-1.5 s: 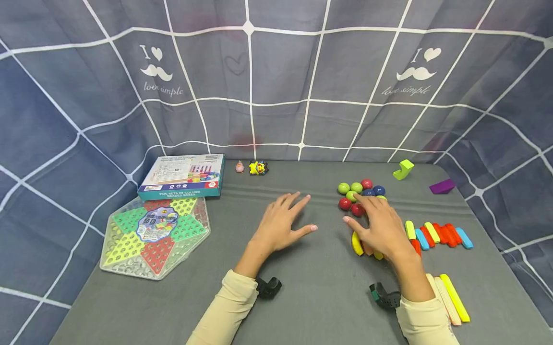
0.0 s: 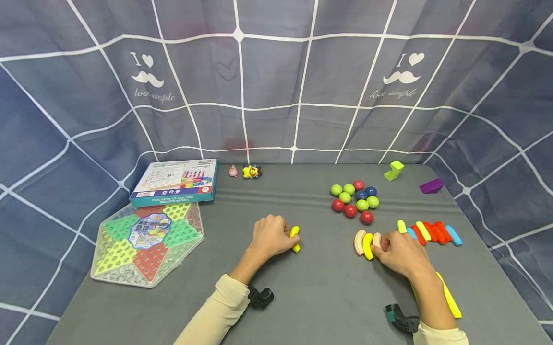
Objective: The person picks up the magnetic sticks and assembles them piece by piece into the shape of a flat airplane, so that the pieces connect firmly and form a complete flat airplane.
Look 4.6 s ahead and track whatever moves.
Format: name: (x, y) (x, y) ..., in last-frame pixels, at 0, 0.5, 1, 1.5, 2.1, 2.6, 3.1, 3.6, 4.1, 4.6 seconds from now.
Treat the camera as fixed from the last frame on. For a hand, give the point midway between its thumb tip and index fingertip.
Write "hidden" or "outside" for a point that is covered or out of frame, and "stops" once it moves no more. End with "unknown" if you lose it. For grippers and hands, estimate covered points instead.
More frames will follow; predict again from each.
yellow curved magnetic stick: (295, 238) (282, 243) (282, 243) (282, 244) (289, 256) (286, 259) stops
pale pink curved magnetic stick: (377, 241) (344, 218) (302, 224) (296, 230) (294, 231) (288, 232) stops
short lime magnetic stick: (402, 227) (402, 227) (402, 227) (402, 227) (402, 227) (402, 227) (401, 226) (395, 216) (342, 220) (308, 232)
left hand: (287, 239) (276, 246) (276, 246) (277, 246) (283, 238) stops
right hand: (381, 252) (349, 230) (306, 227) (297, 230) (296, 233) (344, 215) (403, 229) (396, 220) (341, 224) (303, 237)

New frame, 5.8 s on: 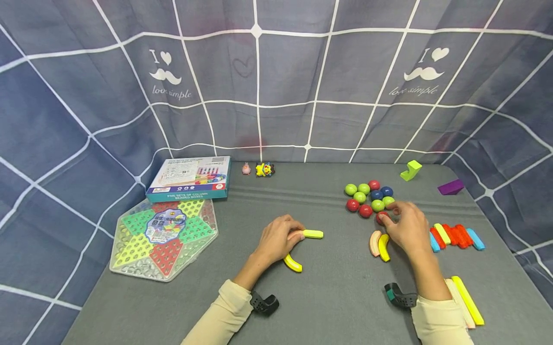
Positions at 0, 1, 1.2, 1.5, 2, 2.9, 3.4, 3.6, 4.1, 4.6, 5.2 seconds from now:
yellow curved magnetic stick: (292, 264) (291, 263) (290, 263) (287, 266) (286, 265) (287, 265) (287, 265) (286, 266) (282, 269) (279, 273) (280, 273)
short lime magnetic stick: (314, 234) (313, 233) (313, 233) (309, 234) (308, 234) (308, 233) (308, 233) (307, 234) (304, 235) stops
red magnetic ball: (380, 218) (331, 234) (329, 234) (325, 235) (324, 235) (324, 234) (324, 235) (324, 235) (320, 237) (316, 238) (316, 238)
short red magnetic stick: (422, 248) (422, 248) (422, 248) (422, 248) (409, 240) (391, 227) (334, 214) (327, 215) (320, 220) stops
left hand: (303, 235) (303, 234) (303, 234) (306, 237) (304, 236) (304, 236) (305, 237) (305, 237) (310, 241) stops
right hand: (384, 214) (328, 238) (326, 238) (326, 237) (407, 231) (387, 222) (330, 210) (323, 211) (317, 215) (325, 213) (364, 211)

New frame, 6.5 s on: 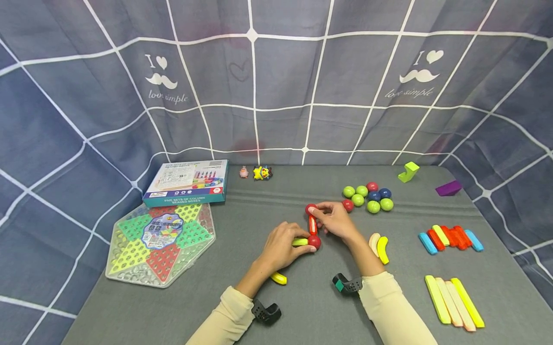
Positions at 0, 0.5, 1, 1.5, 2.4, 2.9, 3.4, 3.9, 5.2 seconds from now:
short blue magnetic stick: (428, 243) (428, 243) (428, 243) (426, 238) (342, 236) (331, 242) stops
green magnetic ball: (373, 206) (373, 206) (373, 206) (373, 206) (373, 206) (373, 206) (373, 206) (373, 206) (351, 238)
right hand: (309, 211) (308, 213) (367, 213) (429, 242) (340, 241) (328, 247) (331, 245) (378, 222) (350, 243)

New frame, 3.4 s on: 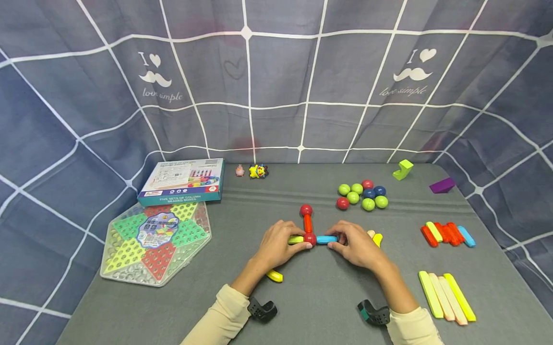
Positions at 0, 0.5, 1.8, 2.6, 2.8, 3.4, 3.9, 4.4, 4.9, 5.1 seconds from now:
green magnetic ball: (368, 204) (368, 204) (346, 236) (343, 240) (343, 240) (344, 243) (343, 243) (343, 246) stops
yellow curved magnetic stick: (378, 241) (378, 241) (378, 241) (378, 241) (378, 241) (378, 241) (377, 248) (380, 251) (360, 225) (349, 218)
left hand: (308, 244) (308, 244) (307, 243) (307, 244) (308, 243) (307, 245) (307, 245) (305, 246) (308, 211) (307, 212)
right hand: (326, 243) (373, 219) (345, 240) (347, 239) (370, 228) (417, 229) (377, 236) (378, 238) (362, 219) (353, 215)

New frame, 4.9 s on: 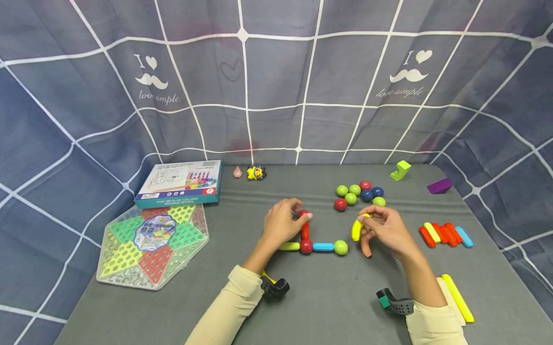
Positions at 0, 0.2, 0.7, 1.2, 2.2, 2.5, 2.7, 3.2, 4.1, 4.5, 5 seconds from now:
yellow curved magnetic stick: (357, 227) (345, 220) (325, 203) (312, 202) (315, 204) (315, 204) (315, 203) (315, 203) (316, 207) stops
right hand: (360, 220) (351, 216) (331, 200) (319, 198) (334, 203) (337, 203) (335, 205) (328, 204) (335, 208) (379, 224) (420, 277)

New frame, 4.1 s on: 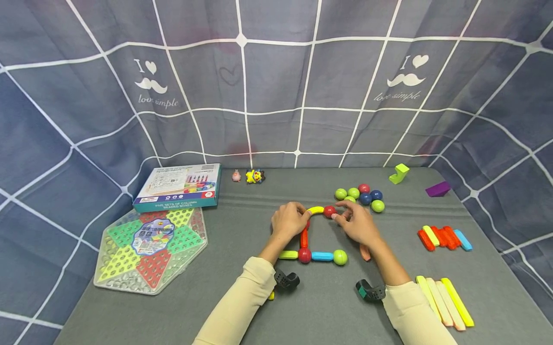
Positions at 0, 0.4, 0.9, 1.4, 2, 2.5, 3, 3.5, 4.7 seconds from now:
long lime magnetic stick: (429, 299) (429, 299) (429, 302) (420, 291) (346, 226) (336, 232) (336, 234) stops
left hand: (306, 214) (305, 214) (305, 215) (305, 215) (307, 216) (310, 215) (311, 214) (330, 253) (323, 253)
right hand: (333, 211) (378, 227) (419, 280) (409, 272) (343, 210) (333, 217) (332, 218) (331, 219) (332, 226)

